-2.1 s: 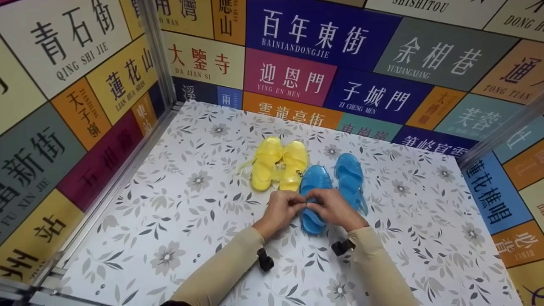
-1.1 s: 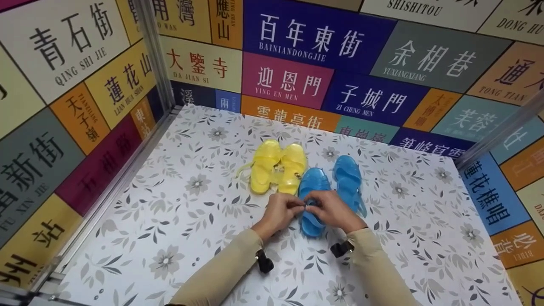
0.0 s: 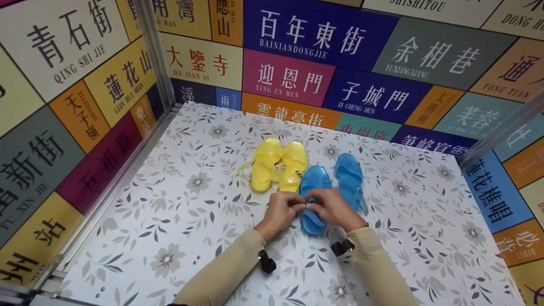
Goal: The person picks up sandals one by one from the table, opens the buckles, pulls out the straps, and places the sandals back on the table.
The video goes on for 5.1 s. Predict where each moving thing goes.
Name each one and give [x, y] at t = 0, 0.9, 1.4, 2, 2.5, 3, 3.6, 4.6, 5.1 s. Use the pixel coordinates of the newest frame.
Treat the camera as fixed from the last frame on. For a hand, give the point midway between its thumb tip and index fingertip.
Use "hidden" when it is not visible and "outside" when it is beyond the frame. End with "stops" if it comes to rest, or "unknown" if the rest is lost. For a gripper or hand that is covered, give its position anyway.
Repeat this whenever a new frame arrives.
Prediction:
right hand: [309, 200] [308, 200] [310, 199] [310, 194] [314, 190] [306, 193] [317, 194] stops

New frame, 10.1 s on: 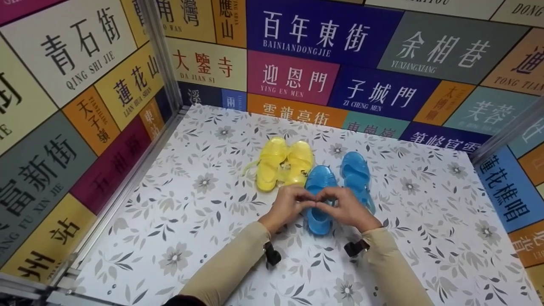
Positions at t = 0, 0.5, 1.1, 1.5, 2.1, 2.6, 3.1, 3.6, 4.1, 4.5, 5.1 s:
blue jelly sandal: [320, 200] [321, 199] [320, 199] [321, 199] [321, 199] [320, 200] [321, 199] [321, 197] [325, 184] [325, 179] [326, 175]
left hand: [323, 197] [323, 196] [319, 196] [322, 196] [319, 193] [316, 208] [318, 214] [319, 211] [320, 195] [320, 190] [325, 189]
right hand: [320, 200] [320, 199] [328, 197] [320, 200] [328, 188] [342, 204] [330, 219] [333, 215] [334, 203] [333, 197] [333, 192]

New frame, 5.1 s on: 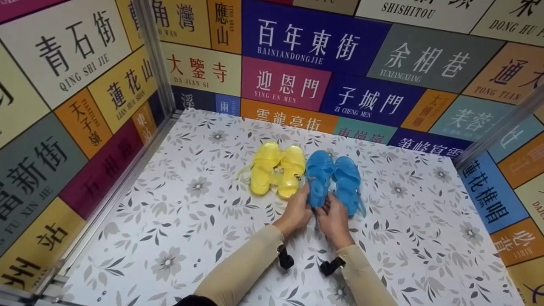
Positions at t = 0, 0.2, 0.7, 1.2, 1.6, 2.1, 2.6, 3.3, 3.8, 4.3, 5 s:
blue jelly sandal: [347, 185] [347, 185] [347, 185] [347, 185] [347, 185] [347, 185] [347, 186] [347, 189] [347, 198] [345, 208] [344, 210]
left hand: [317, 192] [317, 193] [317, 192] [316, 209] [343, 215] [346, 208] [341, 202] [345, 207] [341, 225] [336, 235] [342, 214]
right hand: [325, 195] [325, 196] [327, 197] [331, 209] [348, 212] [368, 199] [362, 201] [363, 204] [363, 214] [362, 225] [363, 225]

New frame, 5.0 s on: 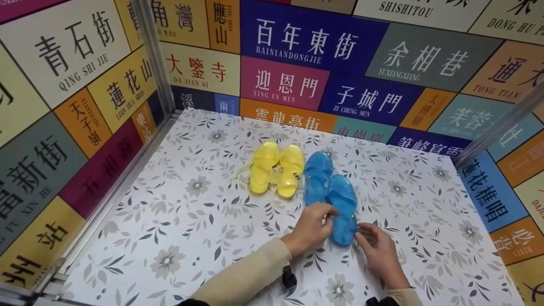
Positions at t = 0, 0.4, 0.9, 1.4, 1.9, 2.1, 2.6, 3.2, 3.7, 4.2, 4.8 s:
left hand: [340, 213] [359, 216] stops

